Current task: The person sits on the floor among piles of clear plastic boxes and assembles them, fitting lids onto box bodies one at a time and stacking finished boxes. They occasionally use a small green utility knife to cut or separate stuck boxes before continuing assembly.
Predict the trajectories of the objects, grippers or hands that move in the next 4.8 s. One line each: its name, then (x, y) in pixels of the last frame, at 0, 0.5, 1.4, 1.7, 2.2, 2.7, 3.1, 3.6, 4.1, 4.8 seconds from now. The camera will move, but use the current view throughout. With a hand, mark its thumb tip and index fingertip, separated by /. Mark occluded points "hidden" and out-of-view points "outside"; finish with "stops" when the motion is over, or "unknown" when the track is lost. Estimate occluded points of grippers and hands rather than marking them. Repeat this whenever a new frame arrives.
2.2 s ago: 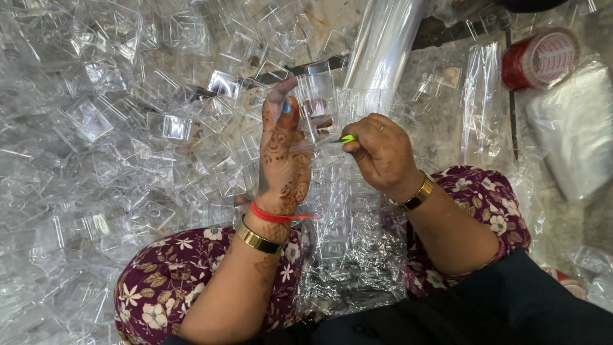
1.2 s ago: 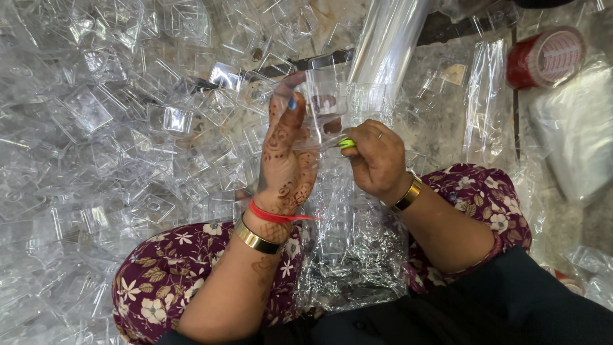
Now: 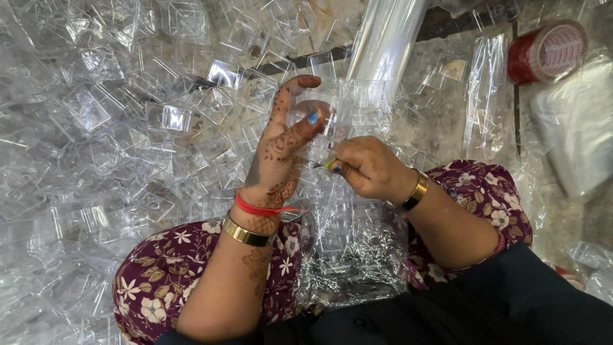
green utility knife: (330, 163) (342, 154) (367, 143) (367, 130) (347, 153) (375, 143) (379, 134) (392, 129) (377, 143) (371, 122)
clear square plastic box: (321, 127) (291, 110) (313, 113) (318, 111) (338, 138) (348, 140) (350, 162) (332, 104) (332, 111) (296, 99)
left hand: (317, 117)/(314, 81) (275, 104)/(269, 56) (331, 142)/(280, 93) (339, 153)/(284, 83) (368, 173)/(320, 120) (384, 163)/(344, 118) (364, 198)/(331, 88) (346, 133)/(310, 72) (339, 145)/(312, 75) (254, 112)/(255, 49)
right hand: (333, 166)/(337, 167) (353, 155)/(338, 166) (346, 152)/(370, 150) (343, 165)/(362, 135) (336, 169)/(338, 144) (351, 132)/(341, 121) (364, 126)/(350, 130) (372, 122)/(365, 89) (354, 135)/(355, 102) (366, 125)/(353, 104)

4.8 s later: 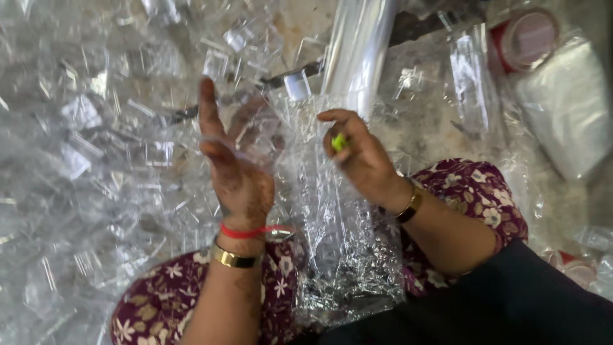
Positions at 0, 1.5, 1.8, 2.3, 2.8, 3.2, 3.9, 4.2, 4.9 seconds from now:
green utility knife: (338, 143) (316, 170) (346, 146) (348, 154) (321, 171) (327, 169) (334, 154) (338, 154) (358, 139)
clear square plastic box: (257, 132) (277, 140) (282, 146) (288, 152) (271, 154) (275, 157) (279, 154) (279, 149) (290, 146)
left hand: (208, 157)/(214, 88) (229, 138)/(262, 97) (230, 133)/(271, 97) (239, 135)/(277, 101) (209, 138)/(259, 99) (222, 137)/(267, 106) (226, 130)/(272, 102) (223, 128)/(273, 102) (251, 154)/(259, 115)
right hand: (332, 147)/(318, 127) (317, 180)/(306, 163) (320, 170)/(314, 156) (319, 178)/(322, 169) (323, 173)/(318, 173) (321, 180)/(317, 174) (311, 180)/(311, 162) (312, 180)/(315, 162) (334, 172)/(336, 115)

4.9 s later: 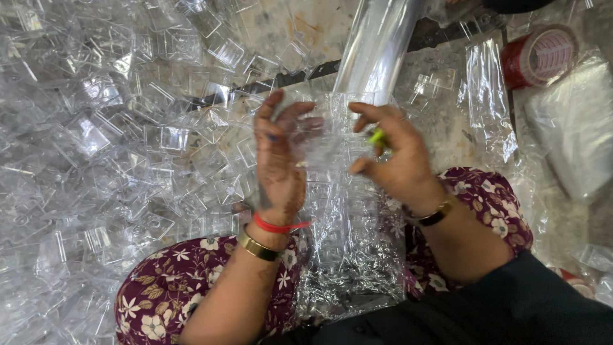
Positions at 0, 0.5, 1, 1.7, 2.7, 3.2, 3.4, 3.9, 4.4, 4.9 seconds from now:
green utility knife: (377, 138) (416, 134) (393, 156) (396, 144) (376, 123) (378, 144) (380, 134) (376, 154) (376, 164) (375, 176)
clear square plastic box: (312, 139) (284, 132) (346, 143) (330, 144) (322, 151) (342, 173) (341, 177) (347, 186) (345, 188) (337, 184)
left hand: (275, 143)/(283, 107) (250, 128)/(221, 88) (354, 183)/(313, 101) (316, 146)/(313, 106) (292, 145)/(311, 110) (315, 164)/(340, 136) (314, 171)/(341, 139) (328, 187)/(350, 153) (334, 189)/(349, 155) (324, 182)/(338, 146)
right hand: (352, 168)/(357, 112) (387, 126)/(391, 85) (368, 166)/(360, 105) (397, 109)/(383, 95) (382, 123)/(366, 129) (398, 189)/(367, 148) (390, 138)/(360, 128) (396, 220)/(365, 156) (373, 228)/(368, 161) (362, 210)/(379, 170)

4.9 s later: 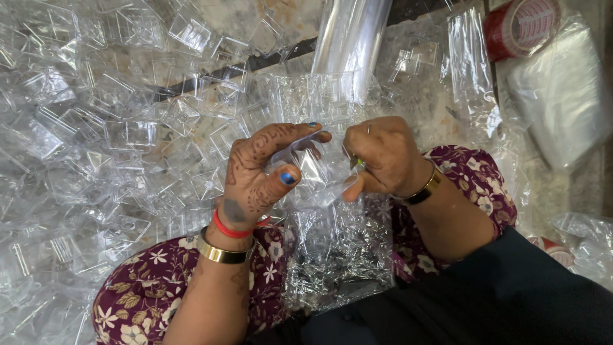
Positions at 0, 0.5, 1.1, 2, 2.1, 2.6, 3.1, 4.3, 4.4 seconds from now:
green utility knife: (356, 162) (362, 137) (358, 140) (342, 165) (343, 166) (341, 169) (351, 185) (348, 146) (350, 147)
clear square plastic box: (314, 174) (321, 158) (314, 145) (313, 205) (314, 206) (311, 207) (303, 200) (306, 163) (307, 161)
left hand: (298, 174)/(313, 132) (284, 145)/(311, 123) (293, 145)/(309, 95) (309, 172)/(333, 165) (306, 171)/(332, 164) (305, 171)/(322, 161) (297, 167)/(302, 163) (296, 159)/(319, 129) (295, 157)/(319, 127)
right hand: (344, 200)/(361, 155) (349, 185)/(345, 134) (339, 180)/(339, 124) (352, 232)/(336, 162) (349, 234)/(334, 161) (353, 229)/(340, 165) (341, 217)/(357, 177) (337, 193)/(345, 146) (337, 189)/(346, 145)

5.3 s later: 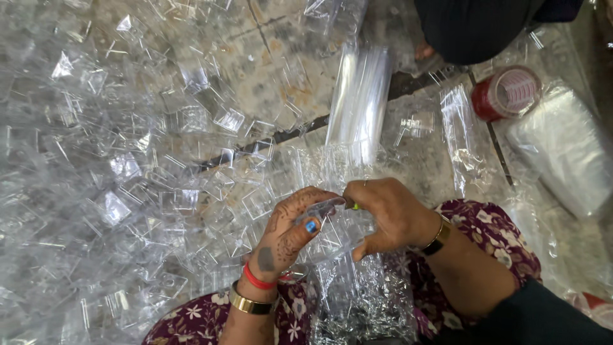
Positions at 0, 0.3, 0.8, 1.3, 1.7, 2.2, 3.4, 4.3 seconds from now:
green utility knife: (354, 205) (358, 212) (366, 207) (363, 200) (359, 206) (361, 198) (362, 319) (359, 195)
clear square plastic box: (332, 228) (328, 227) (324, 205) (324, 203) (321, 200) (324, 198) (356, 343) (356, 343)
left hand: (316, 224)/(340, 202) (317, 223)/(334, 201) (308, 204)/(314, 166) (308, 194)/(307, 164) (297, 193)/(305, 161) (302, 193)/(309, 167) (275, 172)/(263, 172) (311, 210)/(288, 182)
right hand: (357, 263)/(348, 207) (350, 256)/(356, 212) (345, 233)/(369, 211) (336, 232)/(342, 173) (335, 228)/(338, 175) (335, 238)/(343, 162) outside/(343, 325) (331, 210)/(334, 176)

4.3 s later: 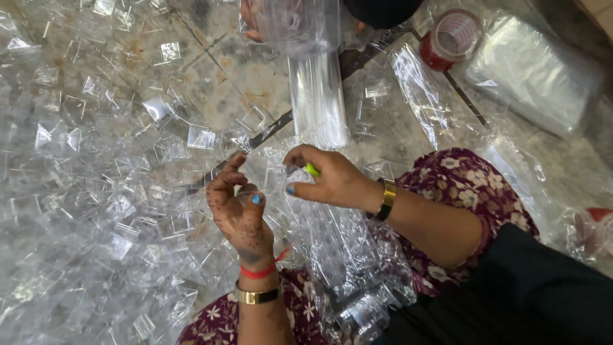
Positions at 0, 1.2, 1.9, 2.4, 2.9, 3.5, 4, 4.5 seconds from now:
green utility knife: (311, 171) (330, 154) (309, 149) (308, 158) (308, 123) (298, 158) (325, 153) (328, 160)
clear square plastic box: (251, 188) (266, 163) (266, 186) (261, 180) (282, 186) (267, 169) (277, 175) (279, 168)
left hand: (261, 193)/(238, 176) (264, 182)/(249, 156) (232, 185)/(252, 162) (230, 184)/(252, 170) (250, 179)/(270, 168) (243, 180)/(254, 163) (285, 179)/(264, 163) (288, 180)/(255, 153)
right hand: (289, 191)/(284, 161) (308, 161)/(301, 157) (305, 154)/(295, 147) (305, 174)/(271, 167) (319, 124)/(306, 115) (301, 156)/(292, 148) (307, 166)/(301, 159) (309, 150)/(305, 148)

